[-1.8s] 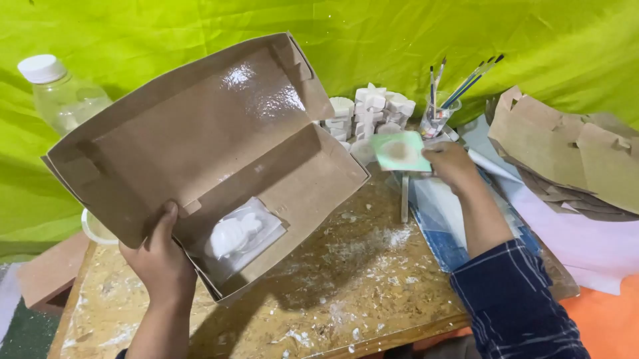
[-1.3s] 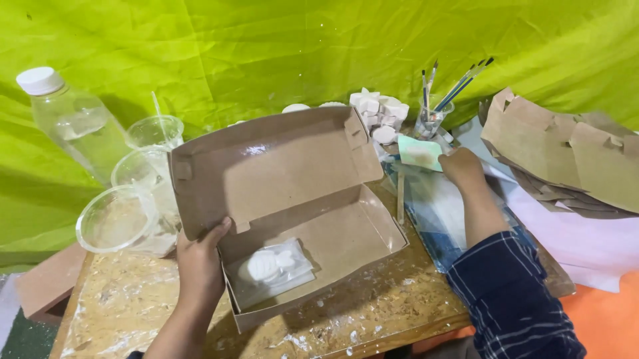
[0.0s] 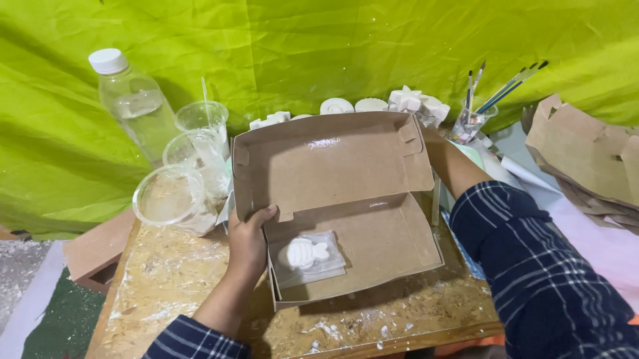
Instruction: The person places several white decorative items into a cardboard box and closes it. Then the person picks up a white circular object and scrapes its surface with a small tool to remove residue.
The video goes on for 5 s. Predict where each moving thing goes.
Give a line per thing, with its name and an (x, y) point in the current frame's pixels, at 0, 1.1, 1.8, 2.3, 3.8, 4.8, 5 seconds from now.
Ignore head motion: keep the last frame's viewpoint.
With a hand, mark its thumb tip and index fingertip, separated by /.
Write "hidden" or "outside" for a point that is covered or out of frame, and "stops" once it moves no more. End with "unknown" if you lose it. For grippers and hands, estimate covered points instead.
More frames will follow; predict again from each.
brown cardboard box: (337, 207) (360, 220) (361, 218) (359, 220) (377, 259) (371, 258) (372, 255)
bagged plaster fish: (308, 255) (327, 262) (321, 254) stops
bagged plaster spiral shell: hidden (385, 251) (400, 236) (376, 255) hidden hidden hidden
bagged plaster scallop shell: hidden hidden hidden hidden (322, 194) (380, 143) (442, 134)
left hand: (274, 208)/(265, 196) (306, 218)/(298, 199) (309, 219)/(300, 199) (308, 217)/(299, 196) (325, 285)/(337, 250) (316, 297)/(332, 234) (297, 318)/(334, 233)
right hand: (396, 141)/(402, 126) (388, 263)/(365, 229) (344, 271)/(326, 267) (390, 266)/(366, 245) (330, 212)/(319, 180) (378, 159)/(386, 140) (435, 142)/(441, 127)

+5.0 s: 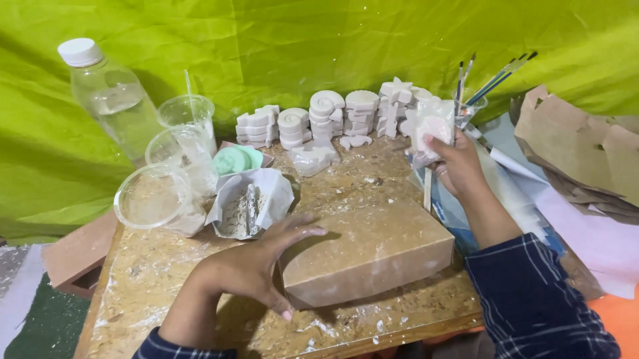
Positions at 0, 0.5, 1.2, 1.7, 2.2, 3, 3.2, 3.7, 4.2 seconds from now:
brown cardboard box: (366, 254) (365, 238) (362, 231) (368, 231) (368, 253) (363, 253) (363, 254) (363, 252) (359, 227)
bagged plaster scallop shell: (433, 130) (464, 117) (334, 278) (332, 279) hidden hidden hidden hidden (330, 280)
bagged plaster dolphin: (313, 159) (313, 159) (313, 159) (313, 159) (313, 159) (316, 169) (316, 173) (314, 158) (379, 247)
left hand: (292, 322)/(328, 233) (290, 226)/(291, 203) (265, 187)/(274, 202) (295, 275)/(302, 192) (298, 313)/(330, 246) (294, 319)/(334, 253) (295, 321)/(334, 254) (294, 316)/(333, 253) (275, 204)/(276, 172)
right hand: (426, 138)/(432, 122) (475, 124)/(457, 122) (344, 283)/(334, 253) (339, 265)/(336, 260) (376, 181)/(360, 175) (323, 182)/(304, 156) (326, 185)/(307, 157) (325, 177)/(323, 159) (388, 273)/(376, 235)

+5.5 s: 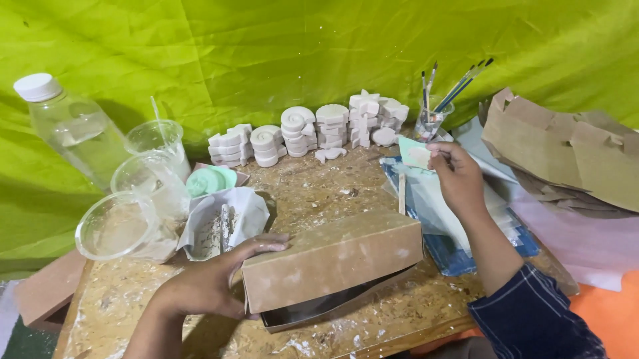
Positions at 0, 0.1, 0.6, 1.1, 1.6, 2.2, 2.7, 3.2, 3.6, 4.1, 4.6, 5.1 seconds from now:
brown cardboard box: (332, 267) (331, 268) (328, 248) (321, 244) (325, 236) stops
thin wooden-handled paintbrush: hidden hidden hidden hidden hidden (461, 55) (395, 143) (325, 236) stops
left hand: (250, 318)/(286, 246) (262, 313)/(282, 238) (279, 275)/(254, 216) (273, 260)/(262, 227) (240, 219)/(233, 209) stops
right hand: (434, 152)/(428, 148) (420, 161)/(413, 155) (381, 224)/(377, 196) (397, 220)/(397, 193) (420, 100)/(433, 85) (496, 34)/(491, 38) (323, 265)/(297, 254) (438, 94)/(437, 97) (419, 93)/(437, 125) (413, 101)/(433, 112) (411, 107)/(437, 121) (428, 90)/(445, 101)

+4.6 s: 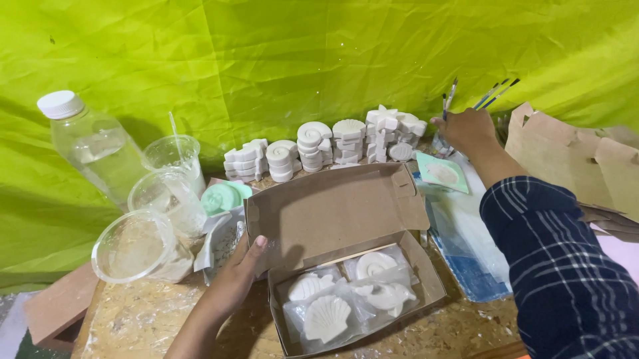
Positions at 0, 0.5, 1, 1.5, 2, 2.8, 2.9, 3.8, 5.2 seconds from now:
brown cardboard box: (343, 257) (345, 257) (345, 259) (346, 256) (349, 262) (351, 275) (354, 285) (366, 304) (351, 283)
small paint pot strip: hidden (452, 114) (474, 104) (419, 182) (350, 279) (350, 279) hidden hidden hidden
left hand: (261, 236)/(250, 225) (262, 236)/(248, 227) (264, 237)/(249, 227) (269, 241)/(257, 227) (281, 264)/(256, 233) (243, 295)/(264, 217) (262, 329)/(271, 218) outside/(327, 307) (288, 323)/(271, 290)
right hand: (431, 123)/(459, 137) (449, 106)/(466, 117) (482, 90)/(497, 94) (340, 271)/(339, 271) (447, 187)/(447, 161) (457, 227)/(425, 185) (455, 274)/(406, 193) (473, 250)/(433, 202) (406, 247)/(420, 243)

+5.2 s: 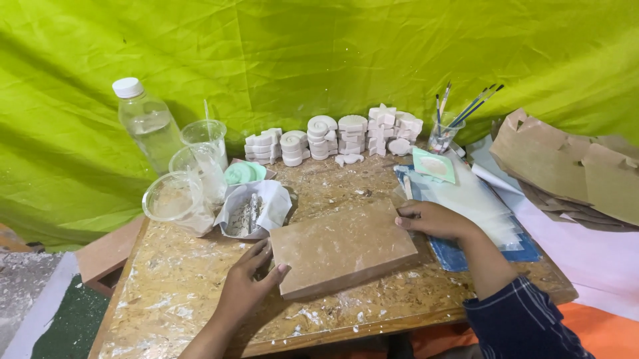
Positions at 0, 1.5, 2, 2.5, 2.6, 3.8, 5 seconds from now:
brown cardboard box: (343, 247) hidden hidden (118, 282) (119, 282) (133, 262) (133, 262)
round white plaster shell: (321, 127) (321, 127) (321, 127) (321, 127) (321, 127) (321, 127) (335, 220)
right hand: (393, 219)/(407, 219) (388, 201)/(374, 189) (384, 202)/(371, 191) (451, 171)/(458, 163) (455, 176)/(462, 175) (344, 166)/(342, 147) (419, 168)/(419, 160)

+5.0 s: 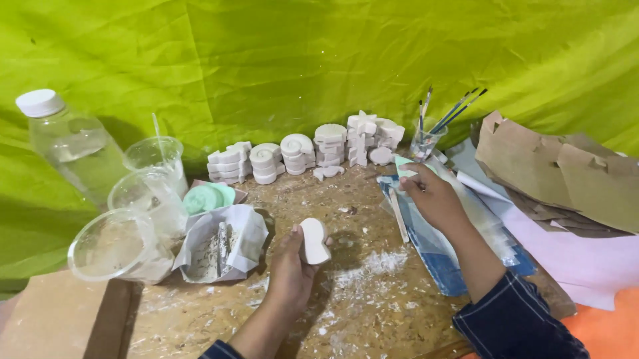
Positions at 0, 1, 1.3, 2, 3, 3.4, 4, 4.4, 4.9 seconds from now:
round white plaster shell: (315, 241) (325, 312) (331, 309) (305, 221) (329, 240) (326, 237) (328, 237) (330, 243) (327, 244)
white paper tray of shavings: (221, 244) (218, 245) (232, 239) (355, 287) stops
small scraping tool: hidden hidden hidden (380, 210) (346, 224) (340, 234) (339, 246) (349, 234) (347, 242)
left hand: (297, 230)/(308, 226) (330, 319)/(359, 315) (334, 308)/(360, 314) (303, 234)/(304, 210) (338, 261)/(322, 215) stops
right hand: (403, 179)/(401, 169) (268, 238)/(246, 224) (272, 238)/(272, 245) (364, 214)/(358, 196) (365, 235)/(346, 215) (357, 244)/(342, 225) (358, 252)/(340, 234) (357, 239)/(352, 231) (356, 248)/(349, 243)

